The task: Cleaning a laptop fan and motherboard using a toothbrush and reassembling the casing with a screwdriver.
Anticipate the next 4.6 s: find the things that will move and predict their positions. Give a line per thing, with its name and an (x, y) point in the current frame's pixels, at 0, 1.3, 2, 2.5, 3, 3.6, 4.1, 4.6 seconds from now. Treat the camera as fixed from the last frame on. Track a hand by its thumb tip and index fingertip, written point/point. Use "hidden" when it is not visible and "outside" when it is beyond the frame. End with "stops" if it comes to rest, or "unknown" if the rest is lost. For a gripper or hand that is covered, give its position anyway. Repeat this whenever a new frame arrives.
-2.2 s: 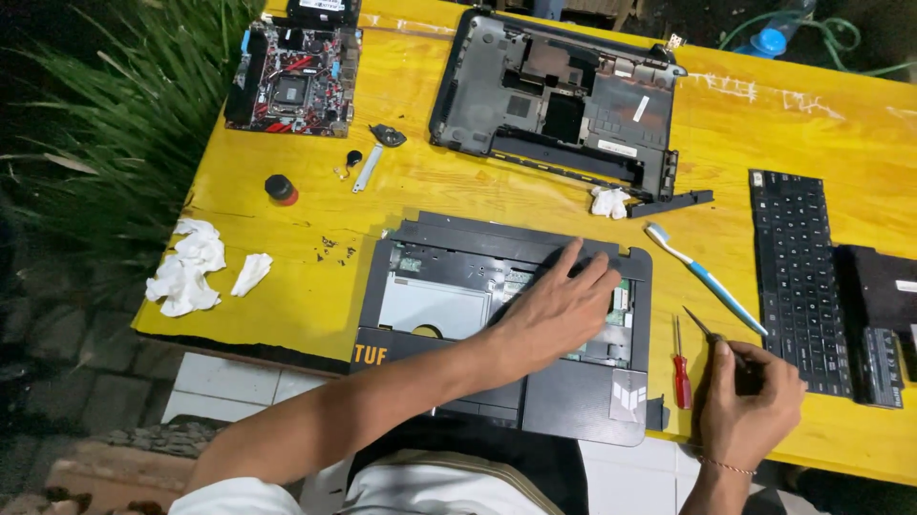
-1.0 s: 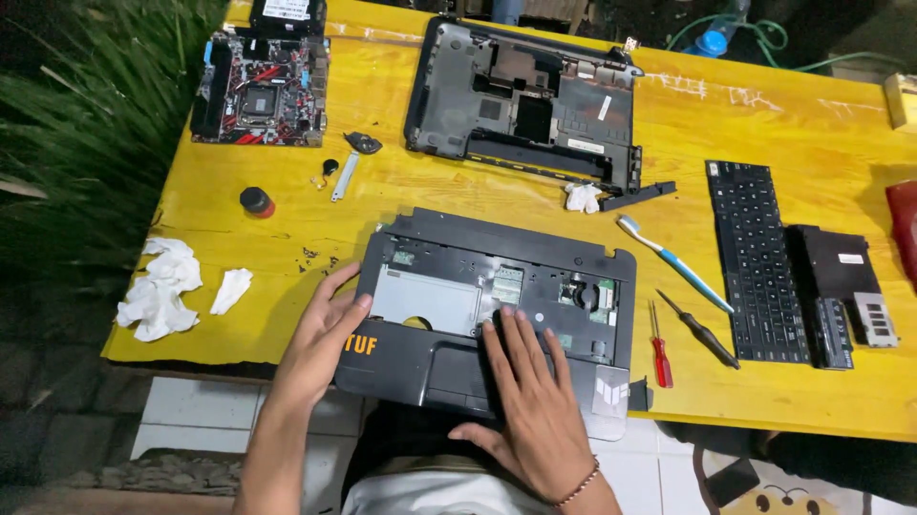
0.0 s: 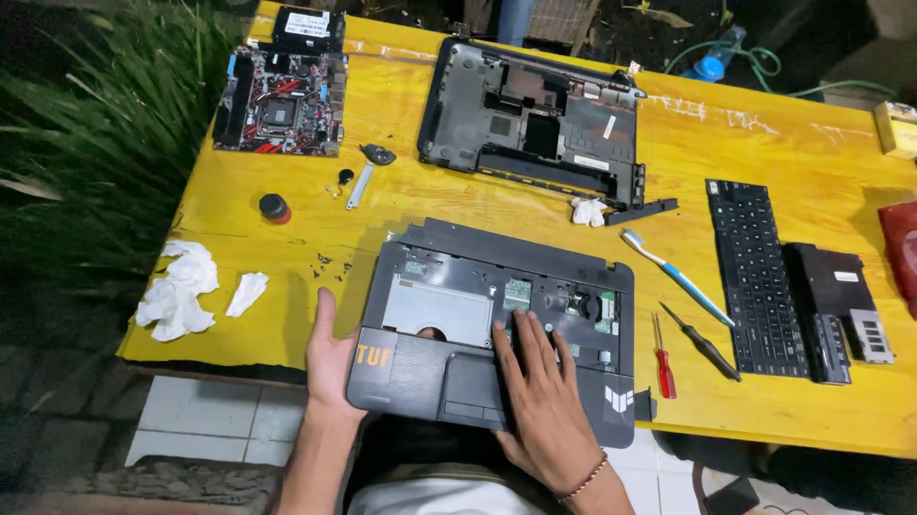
laptop top case with motherboard: (497, 326) (823, 289) (616, 305) (514, 334) (508, 320) stops
left hand: (320, 290)/(409, 291) (587, 310)/(606, 256) (475, 330)/(465, 286) (407, 307)/(384, 276) (408, 285)/(381, 258) (414, 266)/(382, 238) (426, 286)/(382, 235) (407, 300)/(376, 250)
right hand: (494, 430)/(494, 326) (750, 425)/(812, 375) (687, 377)/(652, 337) (536, 383)/(510, 389) (522, 397)/(467, 424) (574, 415)/(566, 406) (604, 388)/(615, 376) (604, 384)/(628, 365)

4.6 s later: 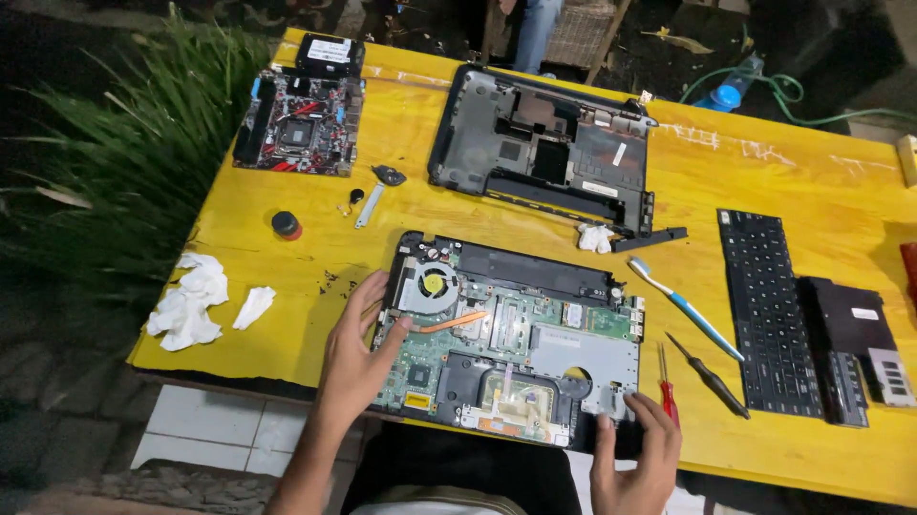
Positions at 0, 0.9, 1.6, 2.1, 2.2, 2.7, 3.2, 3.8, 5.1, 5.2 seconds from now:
blue and white toothbrush: (685, 308) (685, 308) (573, 349) (535, 381) (536, 359) (515, 386) (510, 364) (502, 357) (418, 403) (412, 415)
left hand: (407, 320)/(380, 270) (434, 371)/(397, 289) (441, 369)/(426, 309) (438, 363)/(425, 308) (437, 364)/(424, 307) (435, 363)/(422, 307) (422, 357)/(416, 309) (418, 358)/(411, 306) (366, 338)/(370, 292) (366, 337)/(370, 292)
right hand: (604, 414)/(628, 396) (649, 394)/(666, 365) (593, 388)/(593, 352) (554, 424)/(548, 379) (550, 406)/(548, 361) (537, 431)/(536, 383) (519, 409)/(521, 367) (514, 405)/(510, 362) (442, 442)/(428, 396) (435, 448)/(422, 406)

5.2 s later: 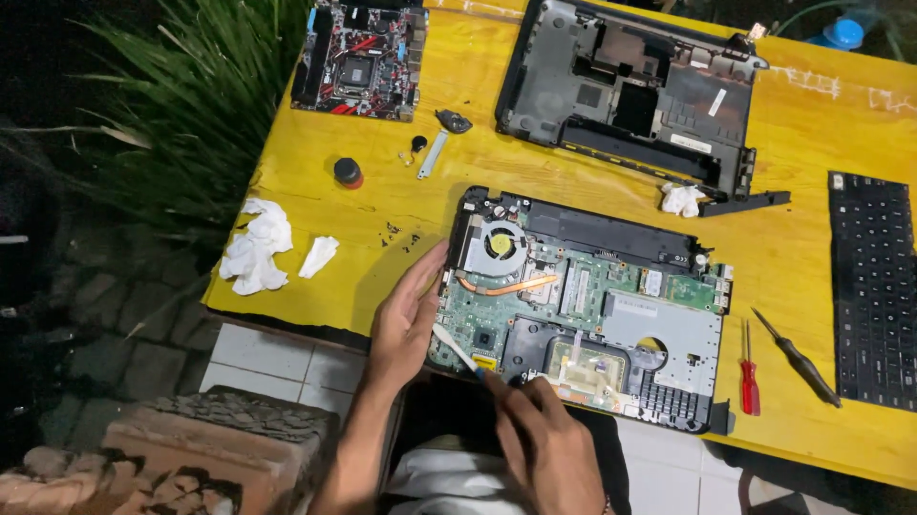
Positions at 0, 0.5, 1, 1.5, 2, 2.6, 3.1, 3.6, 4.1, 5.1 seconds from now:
blue and white toothbrush: (480, 373) (505, 404) (552, 405) (588, 396) (595, 367) (664, 386) (666, 393) (709, 398) (678, 405) (699, 449)
left hand: (437, 293)/(441, 246) (437, 292)/(443, 247) (438, 303)/(451, 249) (441, 306)/(463, 257) (513, 328)/(477, 255) (519, 334)/(478, 257) (520, 334)/(481, 257) (516, 333)/(481, 259) (517, 334)/(484, 260) (649, 431)/(660, 390)
right hand: (503, 407)/(491, 365) (533, 442)/(510, 402) (585, 444)/(561, 400) (628, 432)/(604, 388) (623, 411)/(612, 365) (692, 429)/(683, 383) (694, 433)/(687, 388) (726, 440)/(723, 396) (702, 449)/(702, 404) (703, 480)/(703, 434)

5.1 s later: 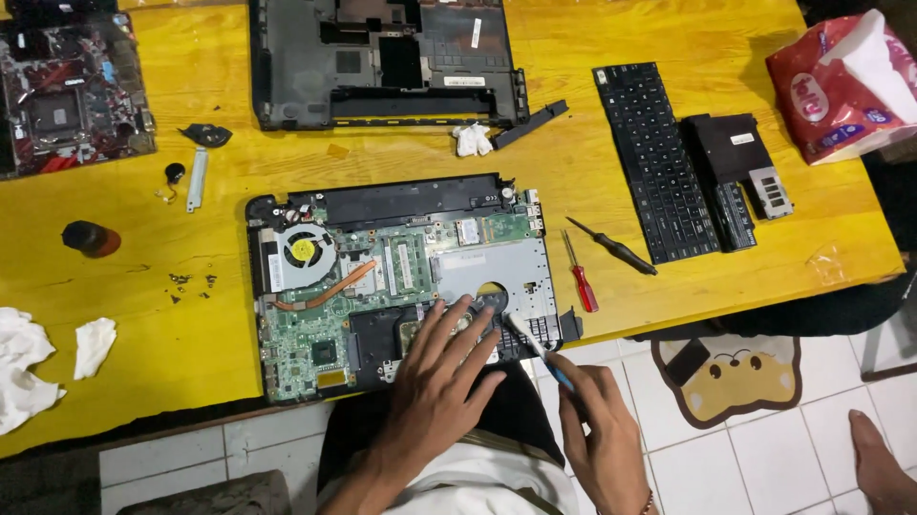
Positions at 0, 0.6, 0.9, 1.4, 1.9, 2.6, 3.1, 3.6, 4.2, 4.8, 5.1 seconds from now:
blue and white toothbrush: (553, 368) (580, 363) (597, 360) (563, 345) (541, 336) (521, 337) (487, 327) (473, 337) (469, 304) (434, 307) (437, 305)
left hand: (505, 372)/(499, 332) (498, 371)/(498, 336) (500, 369)/(498, 336) (509, 367)/(505, 328) (507, 368)/(501, 330) (470, 362)/(498, 330) (459, 378)/(414, 318) (450, 378)/(409, 322) (419, 385)/(398, 363) stops
right hand: (564, 393)/(552, 353) (593, 398)/(582, 358) (607, 398)/(599, 357) (582, 382)/(573, 339) (560, 370)/(551, 326) (542, 369)/(526, 326) (503, 359)/(496, 319) (495, 367)/(484, 326) (497, 320)/(472, 298) (471, 325)/(436, 297) (468, 326)/(433, 297)

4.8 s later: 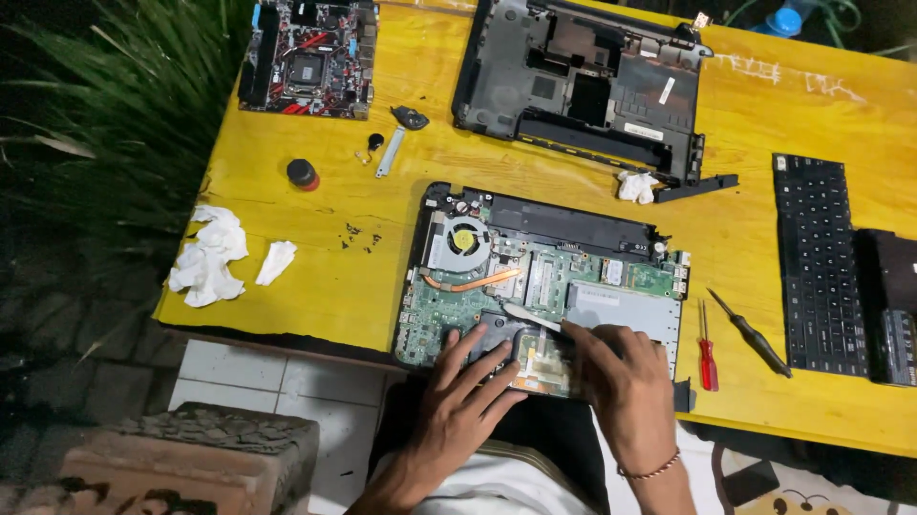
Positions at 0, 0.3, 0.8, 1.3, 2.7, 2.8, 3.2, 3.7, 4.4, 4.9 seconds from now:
blue and white toothbrush: (565, 329) (568, 329) (505, 331) (488, 326) (473, 386) (481, 387) (491, 394) (664, 371) (738, 342) (738, 342)
left hand: (527, 395)/(520, 369) (524, 396)/(519, 368) (521, 394)/(518, 369) (478, 389)/(411, 338) (459, 372)/(388, 325) (461, 371)/(389, 325) (460, 373)/(393, 326) (468, 381)/(397, 322) (402, 308)/(401, 293) (408, 279)/(405, 290)
right hand: (592, 358)/(572, 320) (590, 359)/(571, 320) (536, 356)/(515, 317) (518, 348)/(493, 312) (495, 409)/(481, 382) (502, 412)/(490, 383) (508, 417)/(499, 388) (672, 396)/(668, 370) (651, 366)/(675, 336) (479, 398)/(542, 302)

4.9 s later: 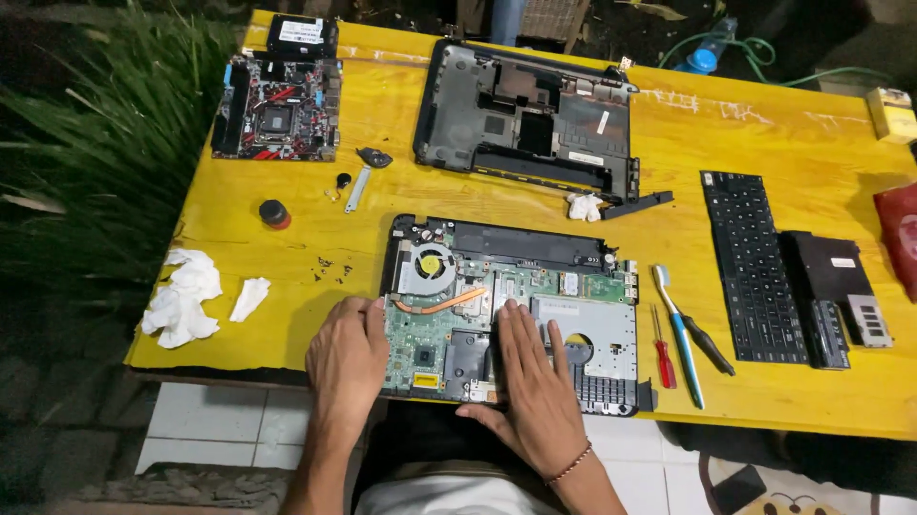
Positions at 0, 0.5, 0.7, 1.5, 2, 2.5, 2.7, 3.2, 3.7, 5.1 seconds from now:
laptop top case with motherboard: (510, 313) (513, 315) (514, 314) (765, 201) (691, 262) (516, 305) (505, 310) (505, 308) (504, 310) (497, 306)
left hand: (376, 303)/(374, 315) (377, 303)/(379, 322) (382, 304)/(385, 322) (441, 365)/(477, 327) (451, 348)/(458, 302) (389, 320)/(393, 308) (381, 312)/(369, 312) (382, 290)/(373, 286) (385, 283)/(386, 278) (369, 314)/(353, 296)
right hand: (450, 412)/(500, 312) (444, 407)/(492, 315) (482, 401)/(502, 315) (720, 305)/(746, 276) (744, 328)/(693, 306) (573, 347)/(526, 330) (558, 351)/(512, 330) (547, 347)/(503, 329) (535, 361)/(499, 345) (722, 323)/(811, 326)

